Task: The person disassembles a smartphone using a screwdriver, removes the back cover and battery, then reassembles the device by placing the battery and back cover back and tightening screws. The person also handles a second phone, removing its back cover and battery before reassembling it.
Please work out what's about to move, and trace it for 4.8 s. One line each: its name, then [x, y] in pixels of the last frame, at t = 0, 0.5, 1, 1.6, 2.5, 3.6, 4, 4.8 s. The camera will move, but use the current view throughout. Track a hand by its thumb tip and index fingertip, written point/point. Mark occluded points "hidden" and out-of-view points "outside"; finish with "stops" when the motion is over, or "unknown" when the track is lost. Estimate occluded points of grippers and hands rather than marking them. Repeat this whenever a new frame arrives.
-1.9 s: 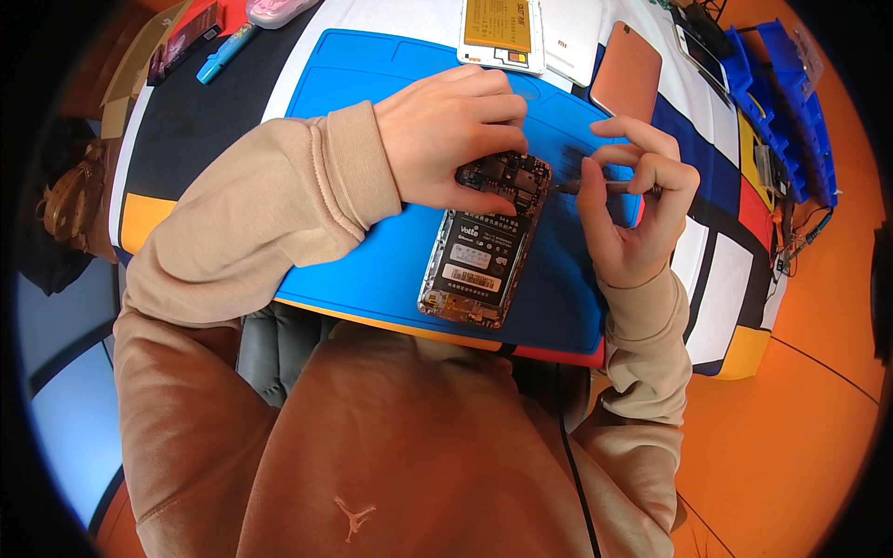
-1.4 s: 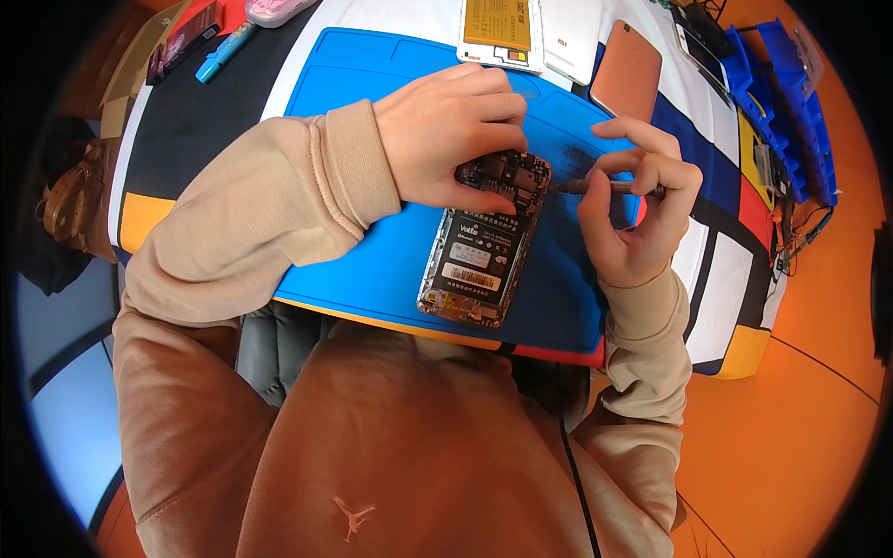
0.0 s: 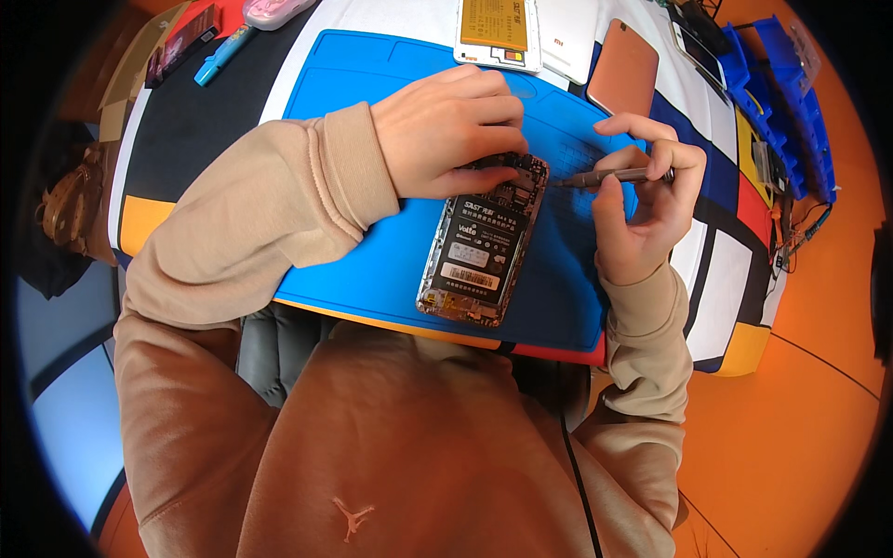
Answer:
silver precision screwdriver: [611, 176] [617, 180] [620, 153] [601, 134] [594, 124] [589, 124] [592, 126] [597, 130]
left hand: [494, 169]/[517, 149] [491, 165]/[517, 149] [498, 175]/[521, 162] [509, 171]/[516, 163] [517, 127]/[513, 120] [523, 127]/[517, 129] [532, 135]/[517, 135] [504, 59]/[482, 57]
right hand: [606, 177]/[648, 166] [612, 178]/[656, 170] [636, 139]/[658, 130] [625, 116]/[637, 118] [611, 111]/[625, 114] [608, 108]/[614, 106] unknown

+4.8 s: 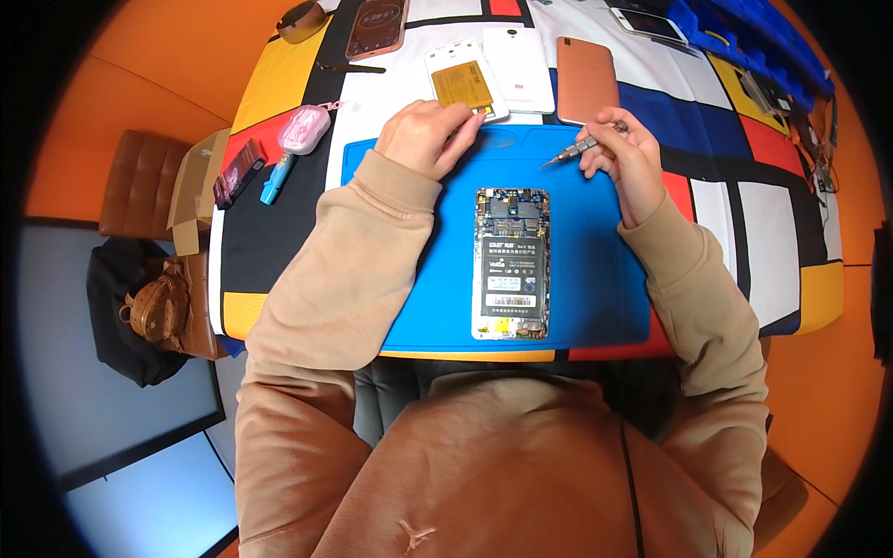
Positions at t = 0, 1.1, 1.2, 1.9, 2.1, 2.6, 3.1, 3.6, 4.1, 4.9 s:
silver precision screwdriver: [583, 145] [592, 197] [591, 202] [568, 211] [577, 214] [587, 219] stops
left hand: [481, 122]/[468, 126] [439, 132]/[432, 138] [436, 130]/[427, 142] [455, 146]/[446, 142] [452, 146]/[444, 141] [445, 137]/[436, 141] [454, 144]/[449, 139] stops
right hand: [594, 122]/[595, 117] [609, 178]/[607, 154] [608, 184]/[604, 163] [580, 208]/[574, 191] [567, 212]/[568, 198] [573, 223]/[600, 233] [571, 218]/[609, 222] [576, 216]/[615, 224] [575, 220]/[618, 224] [583, 217]/[619, 218]

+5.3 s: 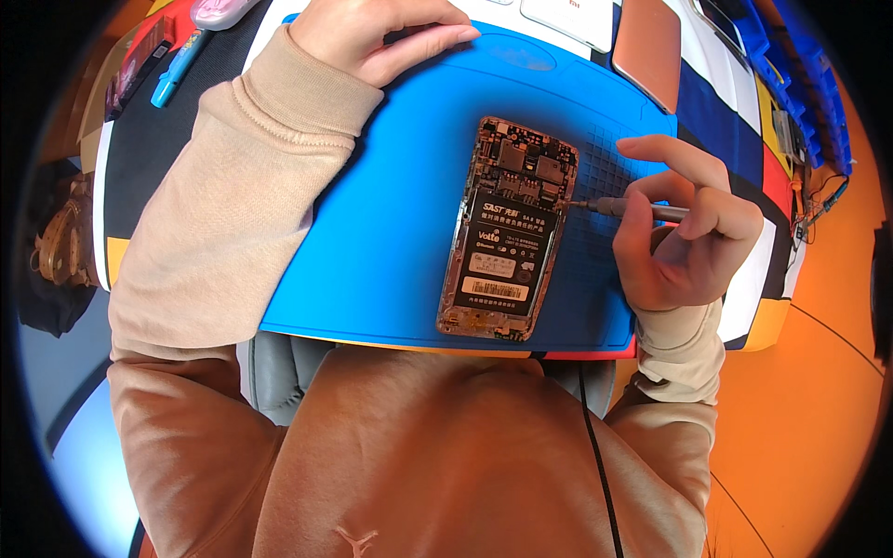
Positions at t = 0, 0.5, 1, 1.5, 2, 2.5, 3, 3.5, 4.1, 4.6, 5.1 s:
silver precision screwdriver: [632, 209] [635, 211] [651, 210] [623, 180] [667, 201] [644, 201] [639, 206] [636, 207] [636, 203] [638, 207] [639, 211]
left hand: [459, 43]/[453, 34] [459, 43]/[453, 36] [463, 65]/[478, 54] [494, 170]/[515, 151] [503, 113]/[497, 103] [503, 124]/[496, 111] [494, 101]/[492, 97] [495, 134]/[498, 121] [498, 122]/[510, 114] [498, 126]/[510, 118] [496, 129]/[510, 119]
right hand: [623, 198]/[678, 235] [626, 210]/[676, 236] [649, 213]/[706, 233] [617, 192]/[685, 193] [693, 195]/[734, 186] [654, 186]/[662, 191] [614, 192]/[657, 231] [613, 199]/[659, 236] [611, 197]/[673, 236] [614, 196]/[670, 214] [622, 207]/[673, 230]

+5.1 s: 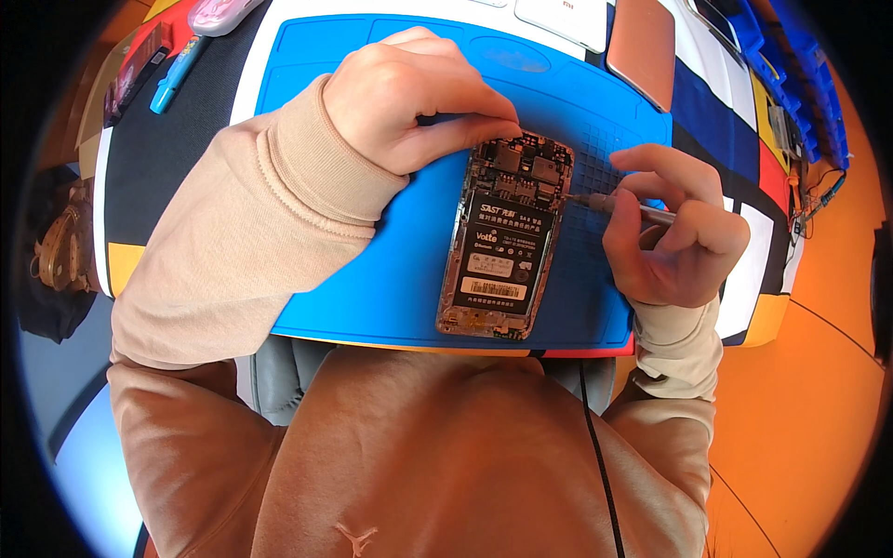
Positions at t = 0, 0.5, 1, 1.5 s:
left hand: [491, 131]/[505, 121] [492, 130]/[506, 121] [492, 132]/[507, 119] [488, 168]/[504, 152]
right hand: [617, 205]/[667, 227] [611, 205]/[664, 242] [617, 211]/[673, 229] [620, 222]/[684, 243]

